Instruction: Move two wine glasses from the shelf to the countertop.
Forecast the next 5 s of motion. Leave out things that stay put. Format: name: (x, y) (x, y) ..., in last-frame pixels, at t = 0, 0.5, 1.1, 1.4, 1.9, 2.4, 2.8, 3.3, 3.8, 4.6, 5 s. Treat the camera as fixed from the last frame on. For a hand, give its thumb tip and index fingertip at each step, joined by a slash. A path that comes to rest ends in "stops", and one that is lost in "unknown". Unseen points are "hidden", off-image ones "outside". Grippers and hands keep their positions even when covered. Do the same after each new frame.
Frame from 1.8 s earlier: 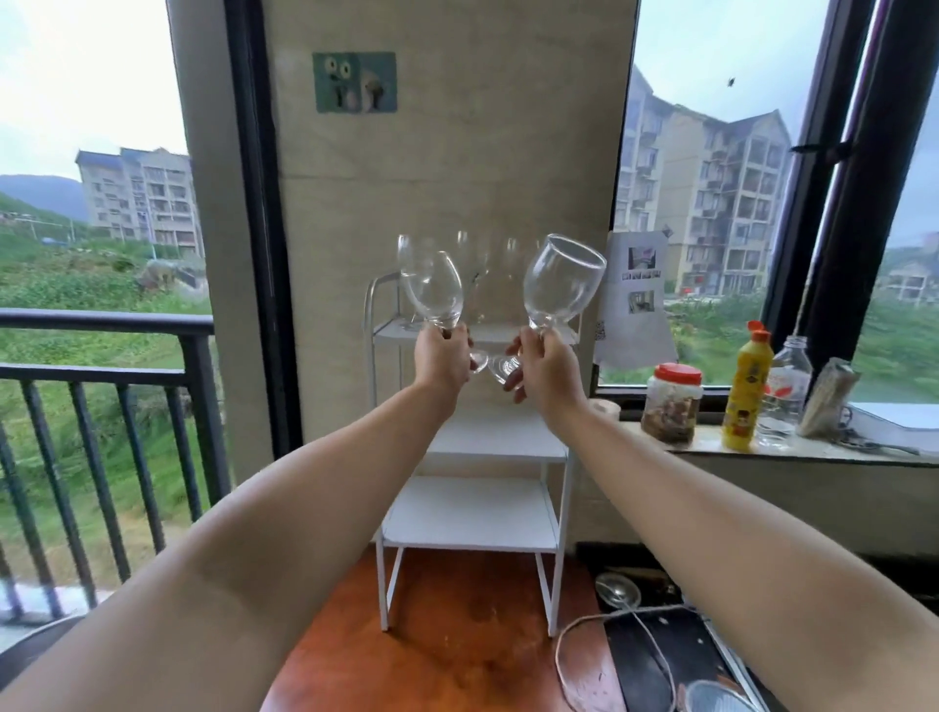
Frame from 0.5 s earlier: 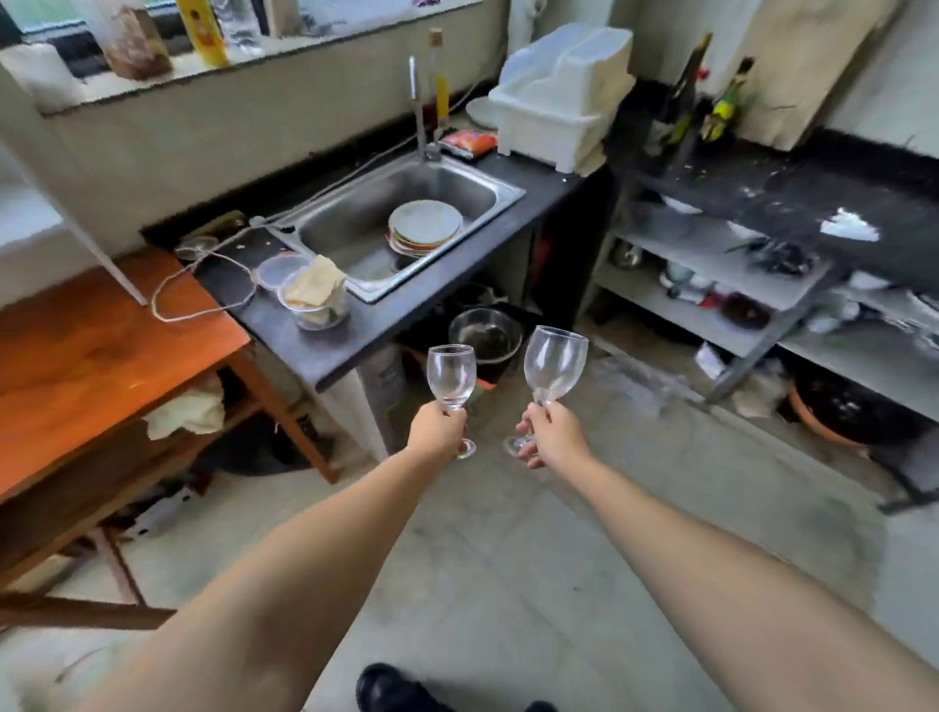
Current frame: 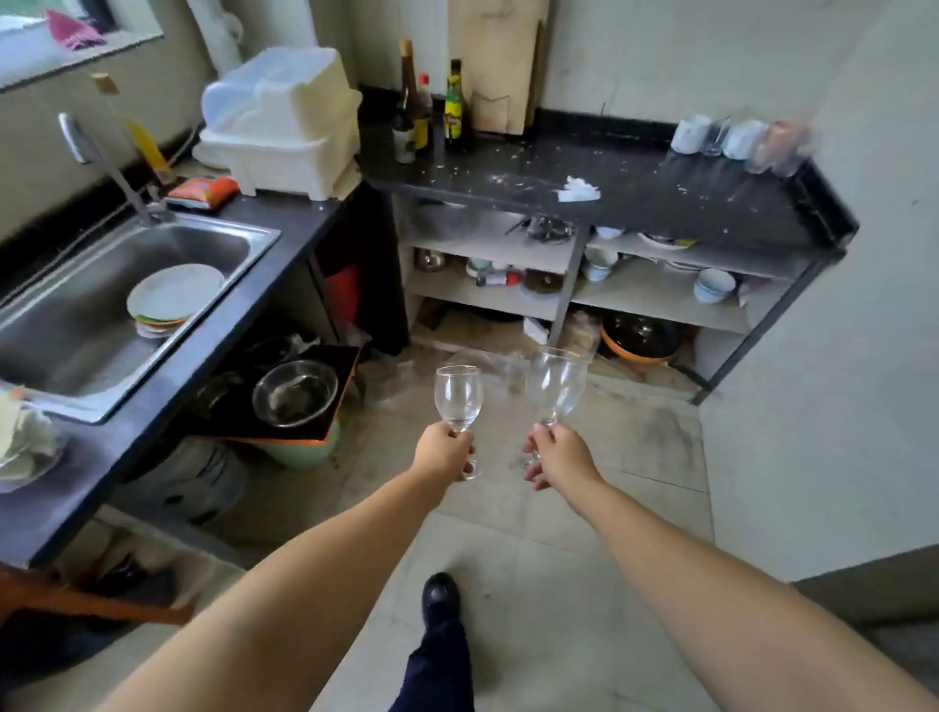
small clear wine glass: (459, 407) (568, 280) (667, 200) (689, 176) (705, 136) (699, 137) (696, 143) (702, 135) (702, 135) hidden hidden
large clear wine glass: (553, 396) (654, 287) (743, 193) (752, 169) (755, 140) (734, 135) (729, 147) (734, 136) (734, 136) hidden hidden
left hand: (461, 440)/(472, 444) (562, 306)/(564, 314) (659, 224)/(663, 226) (683, 196)/(684, 200) (694, 153)/(697, 154) (698, 147)/(699, 150) (693, 156)/(696, 156) (686, 147)/(675, 145) (657, 138)/(644, 137) (558, 237)/(535, 242) (508, 326)/(484, 340)
right hand: (537, 426)/(529, 441) (632, 316)/(619, 326) (722, 224)/(712, 231) (733, 196)/(725, 203) (738, 160)/(733, 171) (722, 152)/(718, 158) (717, 166)/(715, 169) (724, 153)/(732, 159) (694, 147)/(688, 139) (579, 212)/(558, 210) (509, 284)/(488, 289)

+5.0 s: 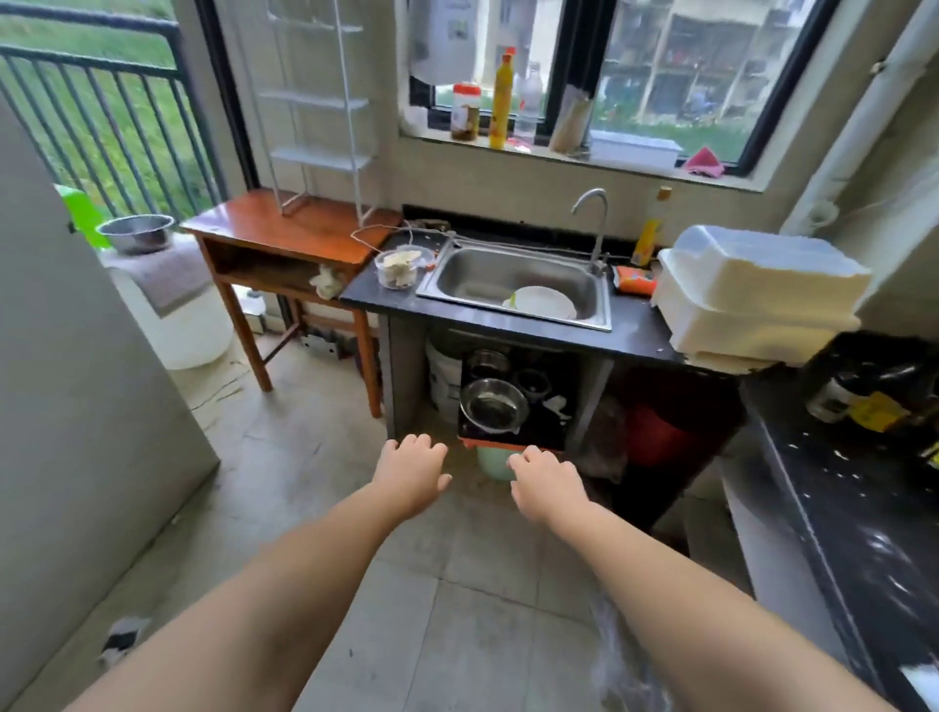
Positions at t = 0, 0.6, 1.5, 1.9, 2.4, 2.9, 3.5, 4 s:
small clear wine glass: hidden hidden outside outside outside outside outside (273, 15)
small clear wine glass: hidden hidden outside outside outside outside outside (321, 16)
left hand: (449, 470)/(438, 454) (284, 390)/(273, 390) (229, 157)/(227, 159) (253, 69)/(254, 73) outside (277, 9)/(276, 7) outside (283, 36)/(282, 39)
right hand: (516, 474)/(514, 459) (356, 379)/(353, 373) (252, 162)/(257, 160) (277, 72)/(281, 74) outside/(324, 1) (331, 10)/(332, 2) outside (316, 37)/(307, 40)

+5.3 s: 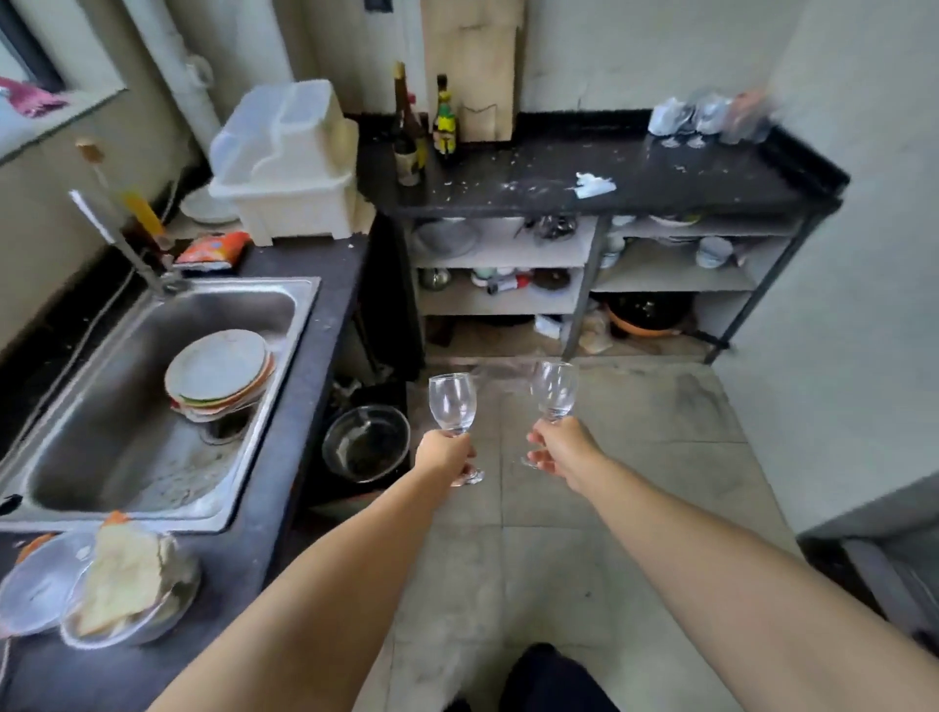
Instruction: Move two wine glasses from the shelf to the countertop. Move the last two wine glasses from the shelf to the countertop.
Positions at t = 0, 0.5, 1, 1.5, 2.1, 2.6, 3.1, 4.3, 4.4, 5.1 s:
small clear wine glass: (455, 414) (714, 345) (792, 244) (787, 148) (778, 116) (771, 114) (768, 121) (783, 106) (783, 106) hidden
small clear wine glass: (552, 401) (810, 361) (898, 245) (863, 162) (818, 118) (801, 117) (796, 125) (810, 108) (810, 108) hidden
left hand: (461, 447)/(470, 451) (694, 383)/(704, 386) (781, 280)/(783, 282) (776, 184)/(778, 186) (762, 149)/(765, 150) (756, 144)/(759, 148) (755, 152)/(759, 152) (710, 147)/(699, 151) (692, 154)/(681, 158) (603, 274)/(586, 284)
right hand: (540, 428)/(534, 427) (779, 390)/(770, 384) (860, 277)/(852, 280) (840, 197)/(831, 200) (804, 145)/(797, 149) (781, 148)/(780, 147) (775, 155)/(774, 153) (734, 154)/(723, 157) (716, 160)/(704, 162) (604, 258)/(587, 262)

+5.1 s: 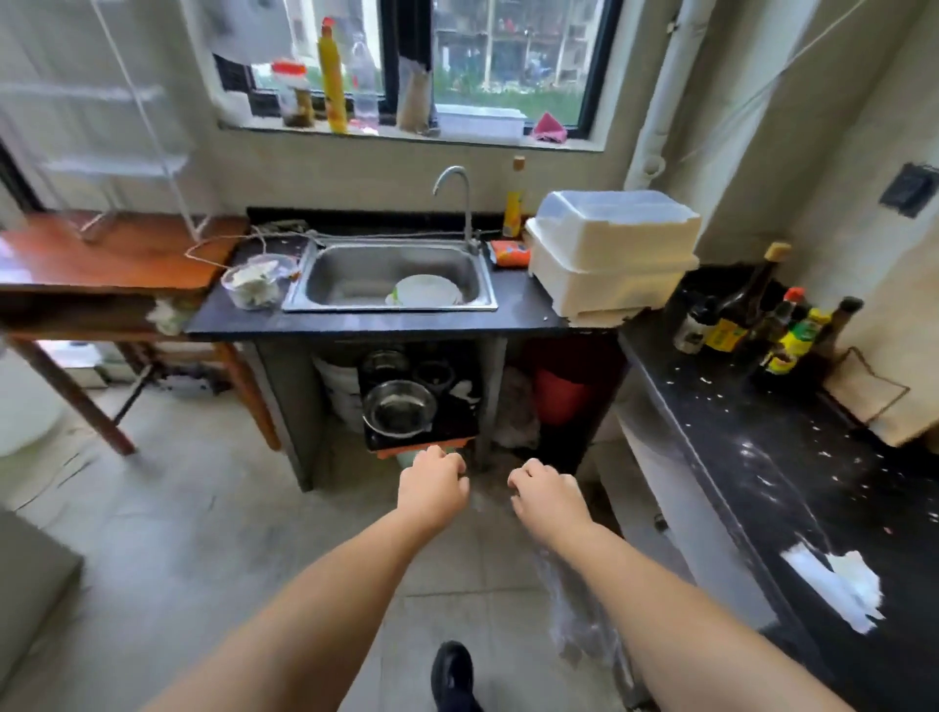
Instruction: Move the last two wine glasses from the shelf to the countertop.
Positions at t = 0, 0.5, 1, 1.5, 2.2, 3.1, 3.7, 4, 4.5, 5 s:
small clear wine glass: hidden hidden outside outside outside outside outside (40, 38) (184, 229) (249, 350)
large clear wine glass: hidden hidden outside outside outside outside outside (88, 52) (195, 255) (219, 389)
left hand: (463, 474)/(460, 467) (286, 402)/(280, 402) (70, 374)/(62, 383) outside outside outside outside (67, 71)/(55, 69) (196, 263)/(183, 255) (245, 381)/(235, 369)
right hand: (512, 490)/(514, 478) (335, 395)/(339, 388) (120, 366)/(138, 363) outside/(0, 215) outside outside outside (99, 79)/(88, 79) (204, 277)/(200, 276) (231, 411)/(220, 404)

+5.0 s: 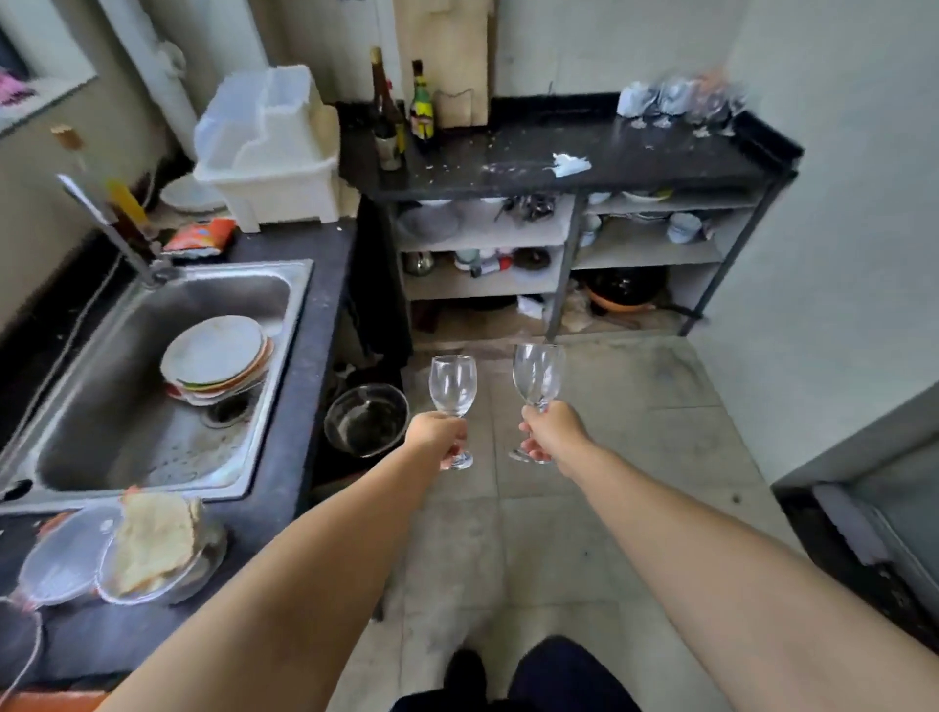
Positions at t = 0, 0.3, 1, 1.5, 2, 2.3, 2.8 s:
small clear wine glass: (453, 396) (543, 386) (689, 256) (687, 159) (677, 111) (670, 100) (660, 106)
large clear wine glass: (536, 388) (622, 398) (751, 262) (731, 161) (713, 114) (702, 100) (687, 107)
left hand: (458, 439)/(460, 432) (540, 421)/(544, 420) (688, 282)/(687, 283) (679, 184)/(683, 183) (671, 134)/(676, 129) (667, 120)/(672, 115) (660, 124)/(666, 119)
right hand: (529, 411)/(524, 420) (607, 419)/(603, 429) (736, 285)/(731, 288) (719, 182)/(715, 188) (702, 132)/(698, 135) (697, 116)/(692, 125) (677, 121)/(673, 126)

